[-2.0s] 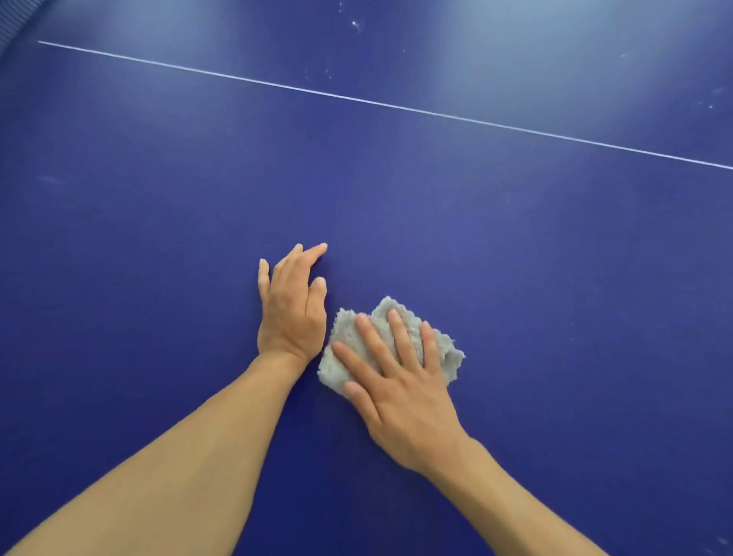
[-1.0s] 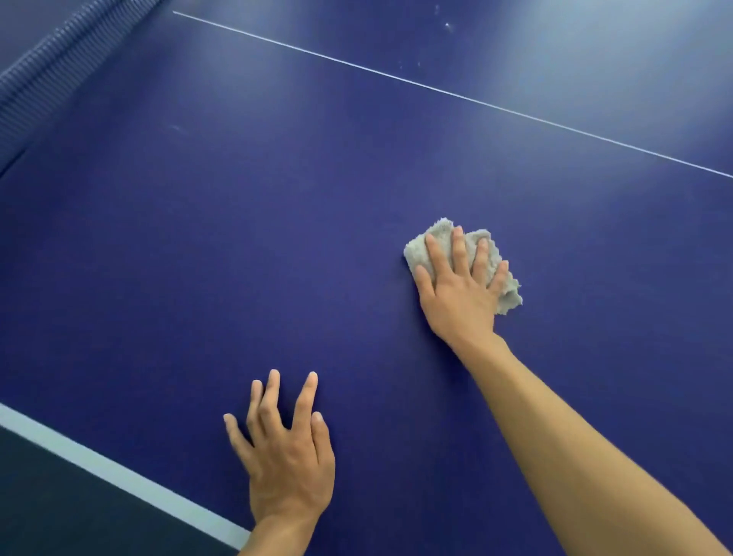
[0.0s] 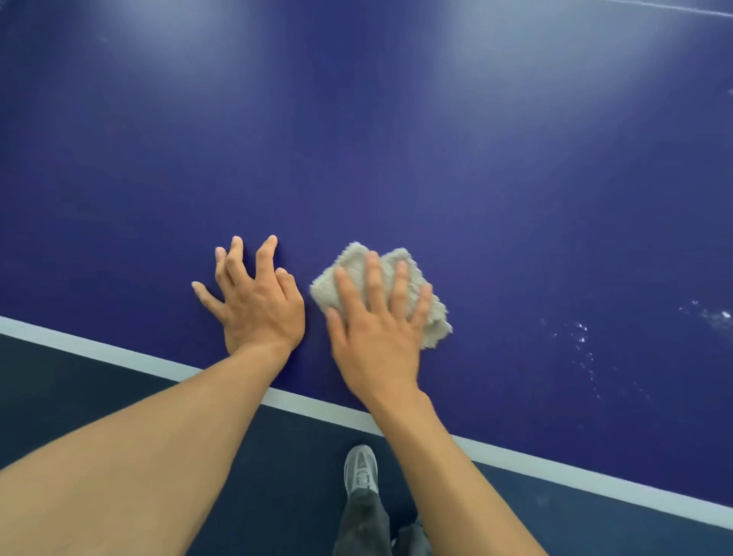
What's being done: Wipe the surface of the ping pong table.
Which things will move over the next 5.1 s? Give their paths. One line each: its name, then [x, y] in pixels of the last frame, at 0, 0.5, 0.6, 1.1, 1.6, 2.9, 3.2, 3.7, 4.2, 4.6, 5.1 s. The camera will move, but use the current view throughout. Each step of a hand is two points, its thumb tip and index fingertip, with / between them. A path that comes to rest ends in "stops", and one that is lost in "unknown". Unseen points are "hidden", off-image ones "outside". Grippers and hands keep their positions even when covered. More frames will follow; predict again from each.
gray cleaning cloth: [379, 296] [524, 442] [508, 424] [579, 440] [538, 381] [492, 210] [575, 213] [544, 157] [465, 114] [518, 19] [654, 64]
left hand: [274, 273]/[265, 243] [272, 280]/[263, 249] [275, 285]/[265, 253] [414, 309]/[415, 276] [441, 278]/[438, 252] [439, 275]/[426, 249] [442, 260]/[427, 243] [413, 155]/[396, 132] [407, 158]/[394, 135] [412, 152]/[395, 136] [414, 152]/[395, 136]
right hand: [336, 311]/[345, 274] [477, 461]/[475, 413] [460, 434]/[464, 389] [532, 457]/[524, 407] [506, 410]/[492, 368] [463, 230]/[451, 202] [539, 234]/[524, 203] [514, 181]/[501, 156] [444, 137]/[427, 124] [483, 19]/[487, 2] [616, 63]/[624, 46]

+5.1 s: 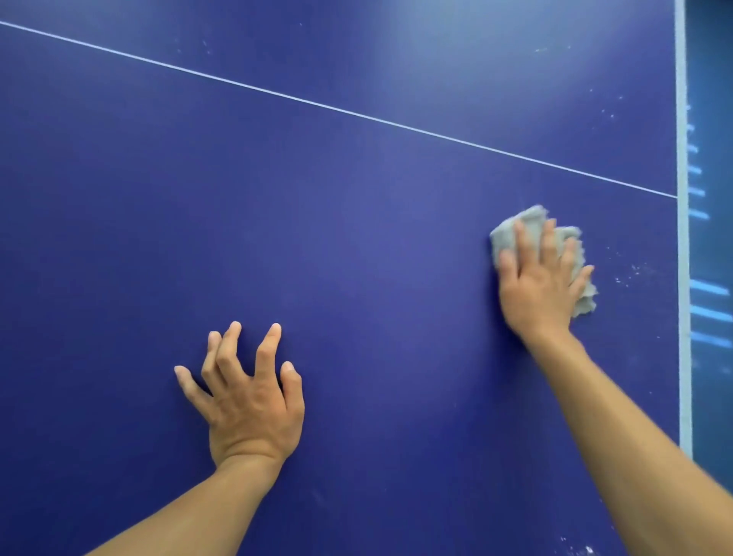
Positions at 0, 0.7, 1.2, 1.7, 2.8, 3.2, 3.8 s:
gray cleaning cloth: [544, 259] [511, 325] [358, 535] outside outside outside outside
left hand: [281, 365]/[262, 332] [282, 364]/[262, 331] [279, 365]/[263, 332] [293, 427]/[281, 382] outside outside outside
right hand: [508, 252]/[520, 223] [475, 341]/[473, 300] outside/[311, 545] outside outside outside outside/[516, 538]

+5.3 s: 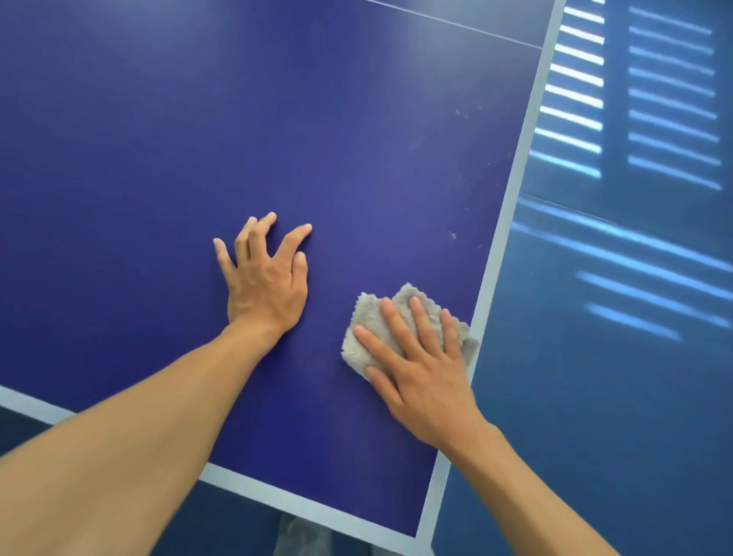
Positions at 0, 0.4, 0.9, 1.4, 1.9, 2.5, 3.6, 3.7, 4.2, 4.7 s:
gray cleaning cloth: [405, 336] [433, 219] [429, 296] [279, 385] [265, 376] [313, 249] [432, 173] [417, 214] [435, 104] [491, 64]
left hand: [293, 253]/[297, 227] [287, 251]/[291, 227] [288, 253]/[290, 227] [141, 344]/[137, 313] [139, 358]/[132, 327] [279, 333]/[262, 314] [326, 291]/[308, 270] stops
right hand: [375, 364]/[367, 328] [396, 225]/[403, 191] [390, 304]/[397, 268] [254, 430]/[234, 396] [250, 423]/[224, 395] [298, 288]/[277, 266] [406, 196]/[392, 168] [400, 245]/[378, 222] [404, 115]/[404, 87] [455, 65]/[461, 41]

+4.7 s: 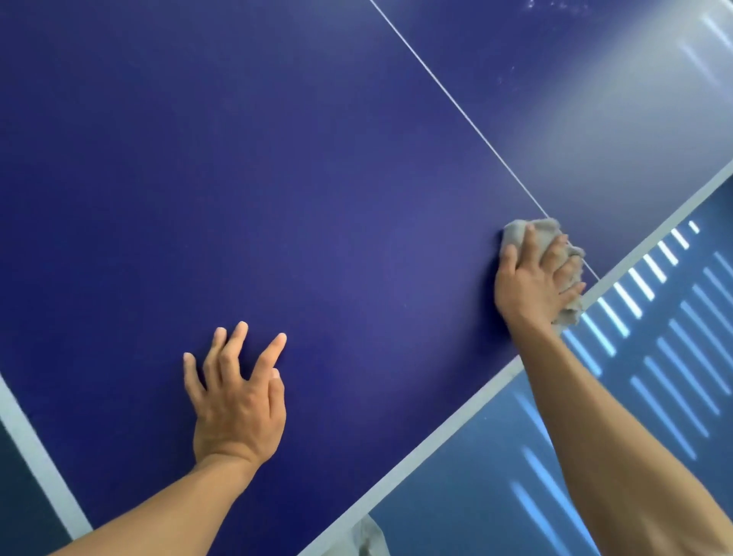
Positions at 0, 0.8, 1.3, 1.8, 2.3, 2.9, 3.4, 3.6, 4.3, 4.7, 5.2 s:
gray cleaning cloth: [544, 268] [430, 257] [430, 266] [386, 353] [381, 283] [354, 277] [464, 353] [532, 299] [618, 258] [629, 213] [700, 162]
left hand: [266, 371]/[269, 335] [268, 372]/[270, 338] [266, 372]/[271, 338] [264, 371]/[263, 340] [294, 483]/[260, 462] [289, 486]/[257, 463] [287, 492]/[258, 470] [302, 494]/[276, 471] [542, 296]/[537, 270] [561, 237]/[548, 219] [556, 239]/[543, 219]
right hand: [513, 249]/[533, 229] [395, 246]/[413, 219] [400, 284]/[396, 254] [370, 391]/[348, 360] [350, 311]/[338, 276] [319, 300]/[309, 264] [444, 388]/[421, 350] [502, 309]/[497, 272] [602, 280]/[574, 255] [609, 229]/[591, 204] [680, 165]/[666, 145]

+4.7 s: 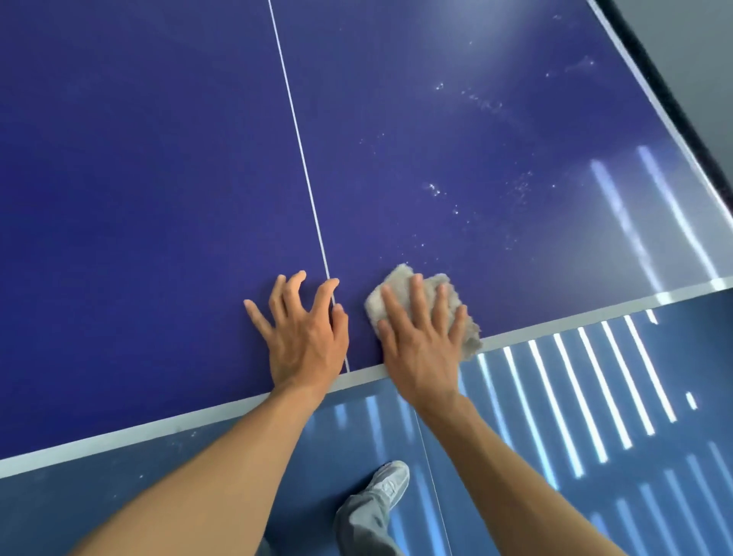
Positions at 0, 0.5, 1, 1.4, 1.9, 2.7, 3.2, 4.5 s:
gray cleaning cloth: [423, 313] [543, 293] [430, 296] [487, 257] [521, 268] [689, 228] [646, 217] [609, 155]
left hand: [332, 308]/[329, 285] [330, 309]/[325, 283] [325, 303]/[324, 282] [323, 305]/[322, 284] [319, 312]/[313, 285] [557, 270]/[537, 257] [555, 269]/[535, 256] [561, 264]/[533, 256]
right hand: [388, 321]/[390, 289] [514, 286]/[521, 263] [409, 319]/[394, 292] [460, 270]/[452, 247] [509, 295]/[484, 271] [685, 251]/[651, 236] [640, 240]/[614, 221] [608, 180]/[574, 168]

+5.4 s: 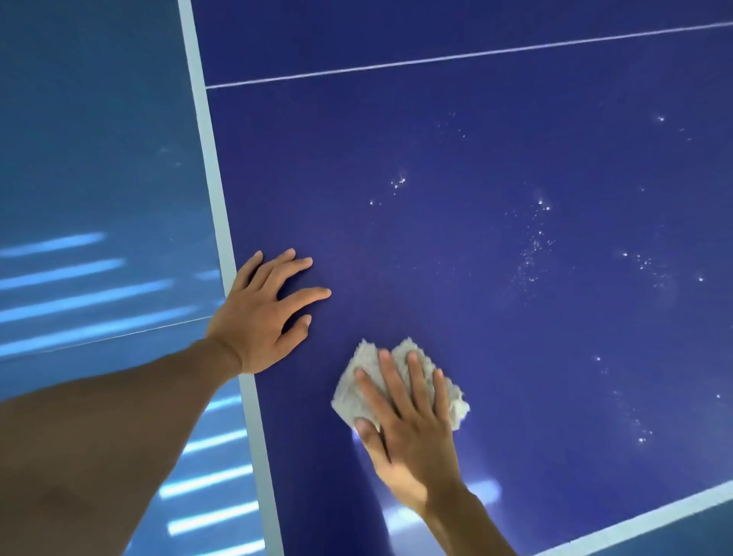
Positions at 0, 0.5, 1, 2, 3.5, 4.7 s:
gray cleaning cloth: [399, 389] [370, 302] [392, 203] [448, 187] [334, 140] [378, 340]
left hand: [304, 313]/[320, 289] [304, 312]/[312, 276] [301, 309]/[312, 277] [303, 208]/[294, 185] [298, 209]/[290, 183] [259, 341]/[254, 309]
right hand: [365, 415]/[364, 371] [339, 319]/[335, 283] [358, 206]/[363, 173] [416, 190]/[418, 159] [316, 169]/[296, 148] [355, 373]/[333, 338]

